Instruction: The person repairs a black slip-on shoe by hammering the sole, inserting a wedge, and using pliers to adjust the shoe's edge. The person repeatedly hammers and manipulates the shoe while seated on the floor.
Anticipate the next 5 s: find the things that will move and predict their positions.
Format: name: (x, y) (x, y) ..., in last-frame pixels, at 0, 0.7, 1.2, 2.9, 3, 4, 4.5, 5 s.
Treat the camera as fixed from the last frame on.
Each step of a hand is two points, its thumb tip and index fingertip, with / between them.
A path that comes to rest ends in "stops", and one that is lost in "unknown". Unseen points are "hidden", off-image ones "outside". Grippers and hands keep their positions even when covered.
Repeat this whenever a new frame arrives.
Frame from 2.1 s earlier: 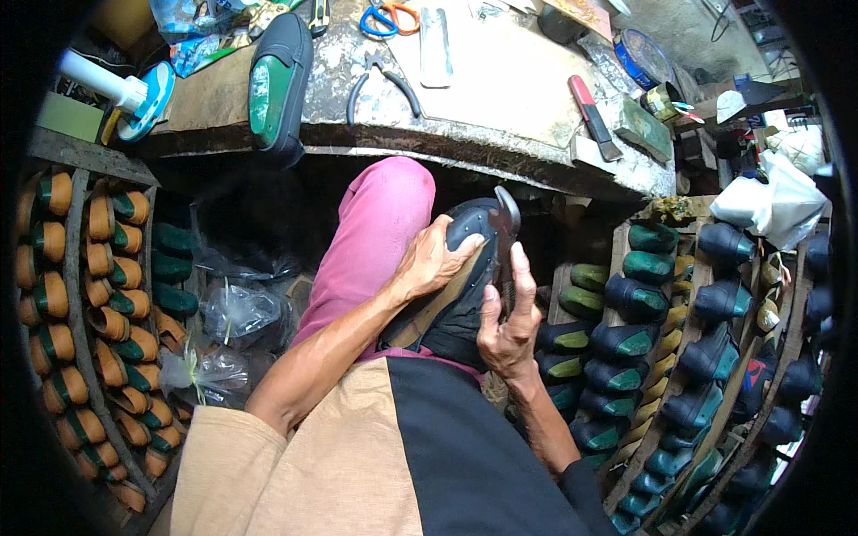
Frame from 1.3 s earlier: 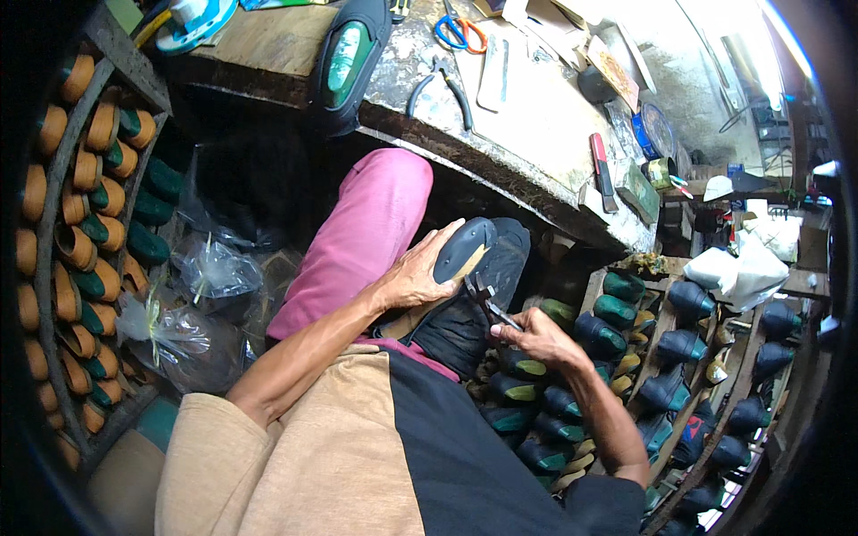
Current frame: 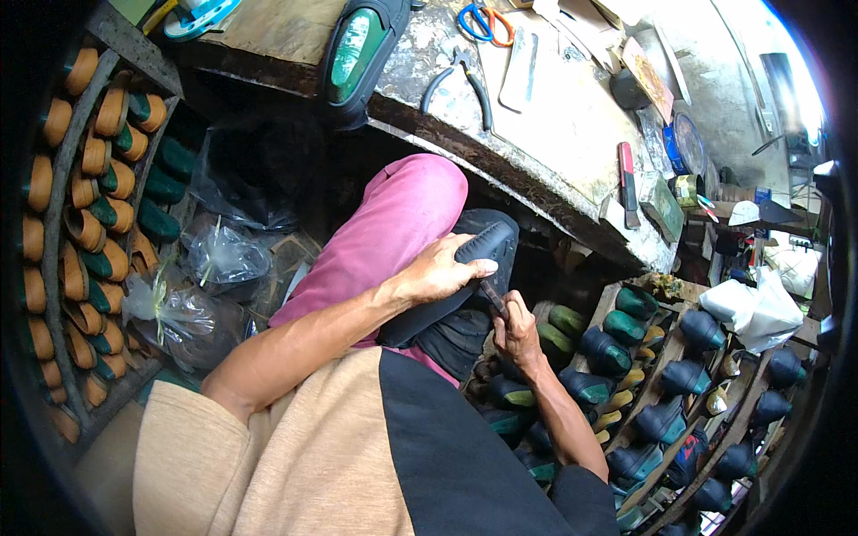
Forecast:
metal lasting pliers: (496, 297) (533, 321) (502, 279) (577, 129) (573, 128) (521, 238) (509, 243) (506, 270)
left hand: (494, 268)/(484, 249) (499, 278)/(475, 244) (494, 279)/(476, 243) (486, 271)/(464, 241) (488, 269)/(466, 238) stops
right hand: (496, 316)/(502, 307) (526, 342)/(536, 352) (504, 294)/(512, 304) (577, 154)/(583, 152) (576, 153)/(585, 147) (492, 252)/(492, 253) (489, 265)/(491, 261) (486, 293)/(490, 279)

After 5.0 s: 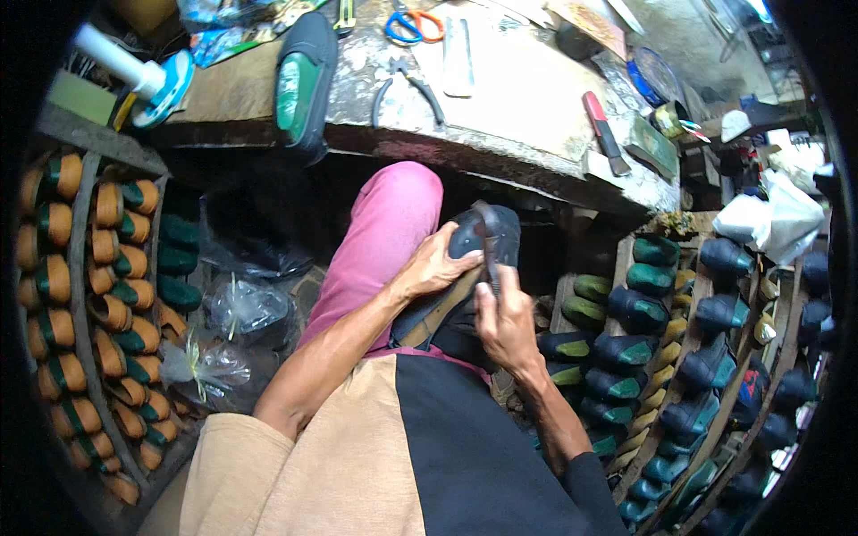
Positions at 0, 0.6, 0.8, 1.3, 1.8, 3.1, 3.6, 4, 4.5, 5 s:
black slip-on shoe on a green last: (445, 281) (452, 276) (446, 279) (471, 234) (424, 220) (424, 215) (415, 215) (420, 220) (415, 210) (421, 203)
metal lasting pliers: (491, 251) (514, 245) (569, 206) (570, 152) stops
wooden-handled cobbler's hammer: hidden hidden hidden hidden hidden (652, 273) (548, 243) (569, 258) (527, 212) (553, 225)
left hand: (485, 256)/(465, 229) (484, 262)/(465, 233) (481, 270)/(461, 236) (495, 262)/(503, 180) (452, 255)/(471, 204) (446, 252)/(455, 195) (440, 248)/(451, 194) (437, 252)/(451, 199) (439, 245)/(441, 189) (437, 239)/(439, 183)
right hand: (485, 279)/(486, 265) (504, 269)/(506, 271) (557, 223)/(570, 216) (595, 177)/(607, 177) (510, 214)/(507, 227) (639, 304)/(604, 296) (549, 265)/(556, 275) (550, 272)/(550, 253) (535, 229)/(555, 246) (562, 247)/(554, 277)

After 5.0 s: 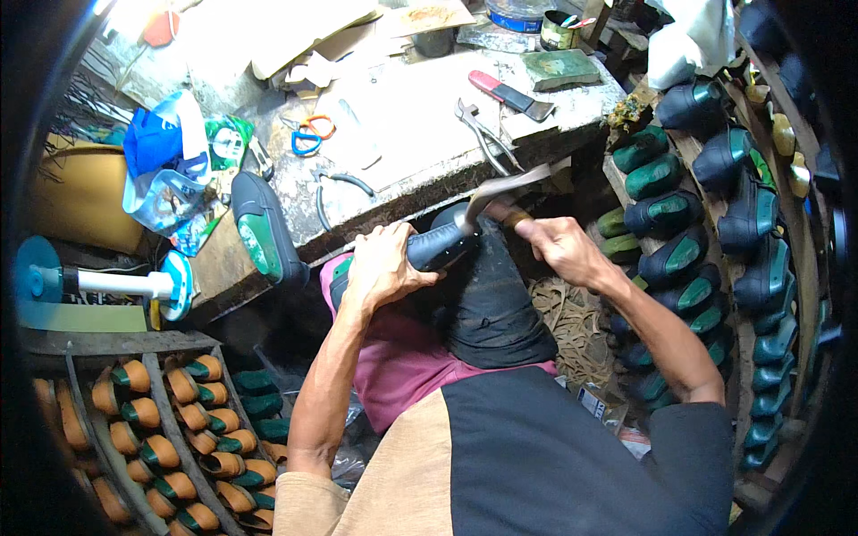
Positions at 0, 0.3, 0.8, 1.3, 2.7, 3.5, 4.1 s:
black slip-on shoe on a green last: (405, 260) (407, 252) (403, 267) (400, 275) (433, 313) (433, 304) (435, 304)
wooden-handled cobbler's hammer: (507, 208) (509, 219) (486, 220) (525, 227) (533, 280) (481, 272) (479, 248)
left hand: (435, 279)/(410, 236) (440, 271)/(405, 227) (439, 282)/(412, 232) (436, 297)/(410, 248) (461, 326)/(448, 268) (449, 300)/(429, 265) (452, 301)/(427, 268)
right hand: (523, 221)/(543, 247) (502, 239)/(510, 246) (496, 246)/(508, 255) (533, 243)/(544, 264) (539, 296)/(547, 295) (493, 283)/(508, 277) (497, 267)/(509, 276)

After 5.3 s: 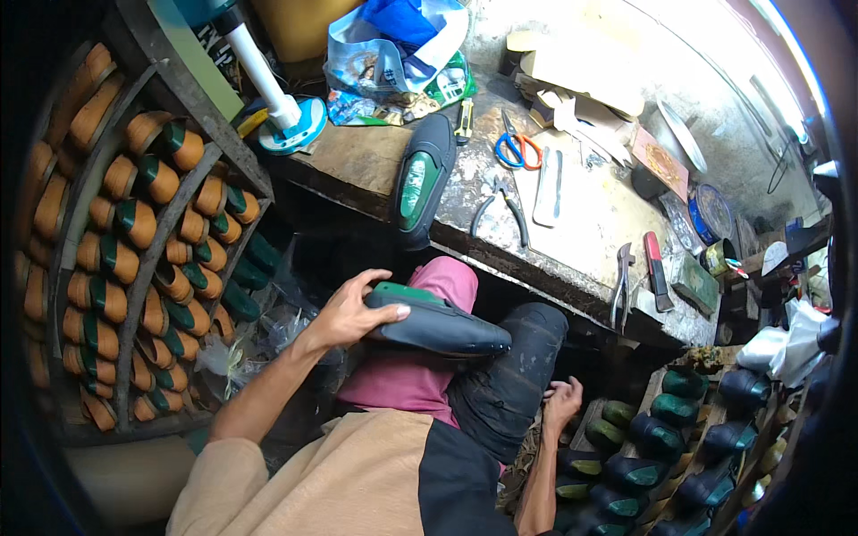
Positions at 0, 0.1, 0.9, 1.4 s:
black slip-on shoe on a green last: (432, 324) (433, 321) (461, 356) (479, 381)
left hand: (403, 316)/(389, 278) (409, 305)/(393, 273) (459, 387)/(451, 300) (470, 414)/(485, 329)
right hand: (560, 383)/(568, 375) (565, 384)/(574, 374) (463, 369)/(496, 321) (466, 391)/(520, 344)

